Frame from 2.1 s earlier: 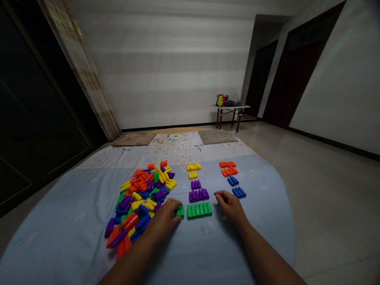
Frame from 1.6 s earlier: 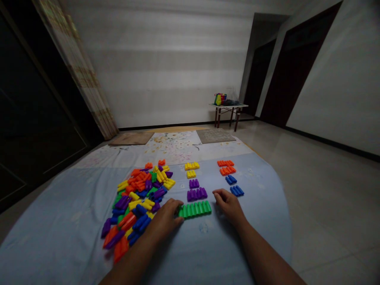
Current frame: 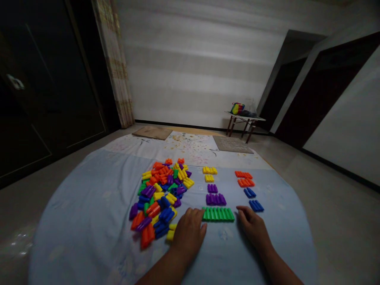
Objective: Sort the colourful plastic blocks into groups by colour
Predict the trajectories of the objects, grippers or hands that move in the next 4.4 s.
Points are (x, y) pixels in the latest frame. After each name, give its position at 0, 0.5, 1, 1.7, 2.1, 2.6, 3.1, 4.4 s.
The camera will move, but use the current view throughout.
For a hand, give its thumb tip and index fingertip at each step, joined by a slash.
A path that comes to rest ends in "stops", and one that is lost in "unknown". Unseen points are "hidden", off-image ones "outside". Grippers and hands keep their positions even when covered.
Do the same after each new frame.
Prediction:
blue plastic block: hidden hidden hidden hidden (188, 189) (188, 189) (194, 190) (247, 187)
left hand: (204, 226)/(205, 212) (203, 229)/(203, 215) (194, 226)/(198, 216) (171, 178)/(171, 178) (165, 197)/(165, 192) (177, 186)/(179, 184) (187, 194)/(184, 187) (240, 192)/(240, 182)
right hand: (239, 212)/(236, 210) (239, 211)/(236, 210) (240, 210)/(235, 210) (240, 213)/(235, 212) (239, 213)/(234, 212) (240, 211)/(234, 211) (240, 211)/(234, 210) (268, 200)/(261, 199)

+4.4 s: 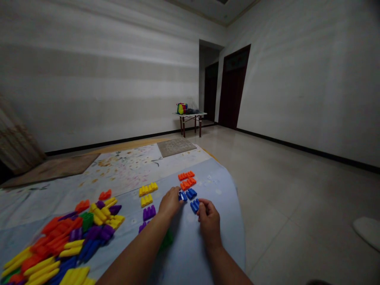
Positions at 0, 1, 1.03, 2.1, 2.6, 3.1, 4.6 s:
purple plastic block: hidden hidden hidden (58, 248) (101, 250) (143, 219) (143, 219)
left hand: (182, 202)/(182, 191) (128, 222)/(129, 218) (120, 225)/(122, 221) (70, 242)/(76, 237) (105, 252)/(113, 233) (104, 263)/(118, 237) (131, 217)/(133, 205)
right hand: (201, 202)/(198, 202) (188, 218)/(187, 215) (187, 219)/(186, 216) (184, 223)/(183, 221) stops

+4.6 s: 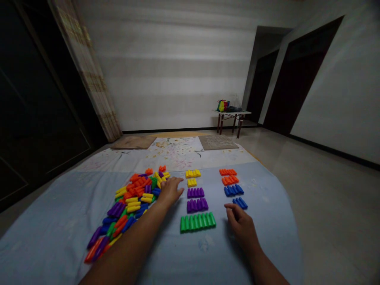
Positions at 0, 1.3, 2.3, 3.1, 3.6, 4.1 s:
green plastic block: hidden (165, 215) (179, 244) (206, 239) stops
left hand: (181, 189)/(182, 180) (167, 221)/(162, 212) (182, 254)/(182, 232) (204, 253)/(202, 237) (206, 253)/(203, 241) (155, 213)/(155, 206)

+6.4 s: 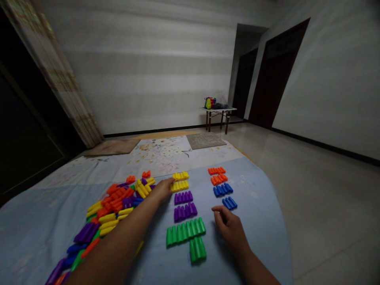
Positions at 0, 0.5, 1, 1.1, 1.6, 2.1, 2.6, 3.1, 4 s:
yellow plastic block: hidden hidden hidden hidden (113, 191) (146, 202) (161, 223) (165, 188) (172, 188)
left hand: (170, 191)/(176, 181) (149, 192)/(150, 190) (142, 193)/(151, 188) (140, 194)/(146, 190) (119, 190)/(118, 195) (148, 202)/(144, 208) (161, 222)/(159, 212) (163, 194)/(164, 187) (146, 187)/(146, 183)

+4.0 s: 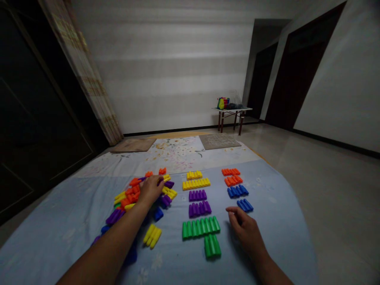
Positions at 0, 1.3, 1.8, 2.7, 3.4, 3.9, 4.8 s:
orange plastic block: hidden hidden (154, 210) (191, 185) (225, 180) (225, 183) (225, 183)

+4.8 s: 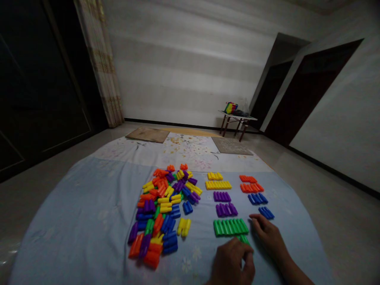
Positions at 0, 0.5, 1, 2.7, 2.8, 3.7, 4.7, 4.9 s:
yellow plastic block: (184, 227) (184, 227) (184, 227) (184, 227) (184, 227) (184, 227) (191, 227) (193, 220)
left hand: (246, 255)/(253, 256) (250, 269)/(256, 265) (245, 257)/(249, 260) unknown

